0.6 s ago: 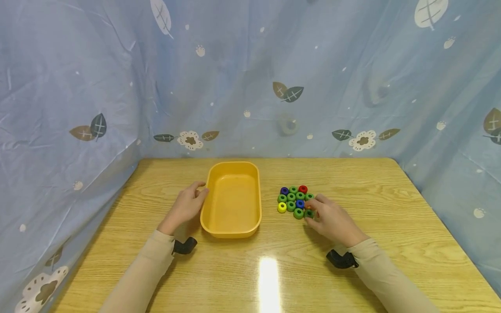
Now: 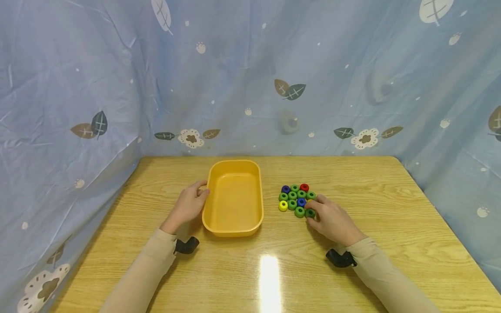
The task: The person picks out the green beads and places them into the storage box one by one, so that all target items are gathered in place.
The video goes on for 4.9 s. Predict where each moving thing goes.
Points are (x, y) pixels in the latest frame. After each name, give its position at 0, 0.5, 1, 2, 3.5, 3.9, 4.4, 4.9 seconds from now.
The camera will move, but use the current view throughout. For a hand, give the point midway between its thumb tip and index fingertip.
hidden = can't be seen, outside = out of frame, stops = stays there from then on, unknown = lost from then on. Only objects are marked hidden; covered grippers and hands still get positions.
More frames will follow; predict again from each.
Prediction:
green bead: (310, 213) (310, 213) (311, 212) (263, 186) (224, 188) stops
right hand: (308, 216) (308, 217) (309, 217) (261, 190) (221, 192) (221, 191) (228, 185) (245, 185)

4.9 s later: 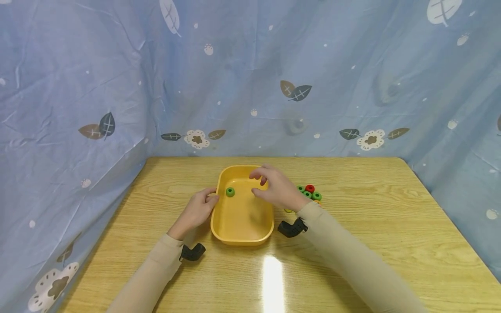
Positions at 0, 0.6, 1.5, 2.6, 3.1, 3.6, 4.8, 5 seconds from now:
green bead: (317, 197) (317, 197) (317, 197) (320, 194) (321, 193) (305, 185) (246, 183) (242, 184)
right hand: (251, 186) (294, 187) (318, 191) (320, 192) (321, 192) (304, 185) (243, 184) (239, 185)

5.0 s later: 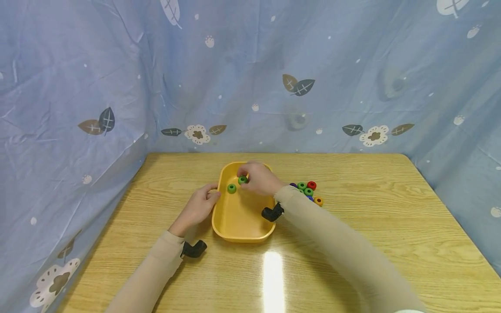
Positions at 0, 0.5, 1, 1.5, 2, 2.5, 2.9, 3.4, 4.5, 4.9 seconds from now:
right hand: (240, 182) (238, 188) (237, 190) (237, 185) (242, 185) (266, 186) (280, 194) (298, 205) (304, 212) (304, 217)

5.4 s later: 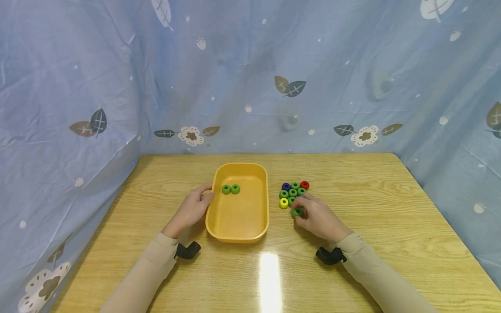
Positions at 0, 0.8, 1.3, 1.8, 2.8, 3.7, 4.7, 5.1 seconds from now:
green bead: (297, 212) (264, 197) (247, 190) (234, 186) (225, 192) stops
right hand: (295, 215) (262, 200) (245, 192) (230, 188) (221, 195) (221, 195) (227, 190) (234, 189)

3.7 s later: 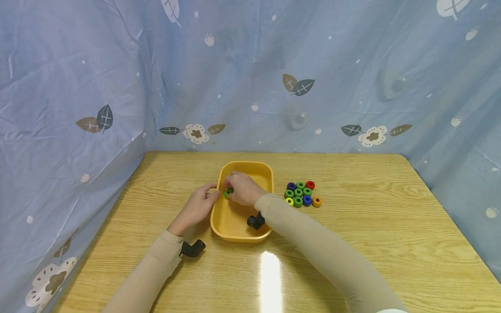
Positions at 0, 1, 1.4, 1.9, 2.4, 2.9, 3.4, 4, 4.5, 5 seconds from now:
right hand: (226, 194) (232, 189) (240, 188) (263, 191) (287, 196) (295, 202) (295, 205) (294, 206) (296, 209) (297, 210)

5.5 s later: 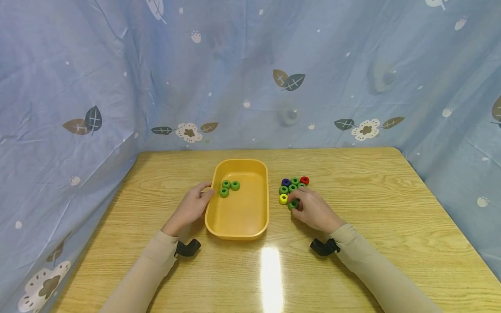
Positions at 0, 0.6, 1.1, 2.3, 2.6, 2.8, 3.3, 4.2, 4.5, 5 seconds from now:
green bead: (293, 204) (291, 203) (282, 198) (245, 185) (239, 185) (236, 185) (233, 185) (232, 192) stops
right hand: (291, 207) (289, 206) (282, 201) (242, 188) (236, 188) (233, 187) (229, 188) stops

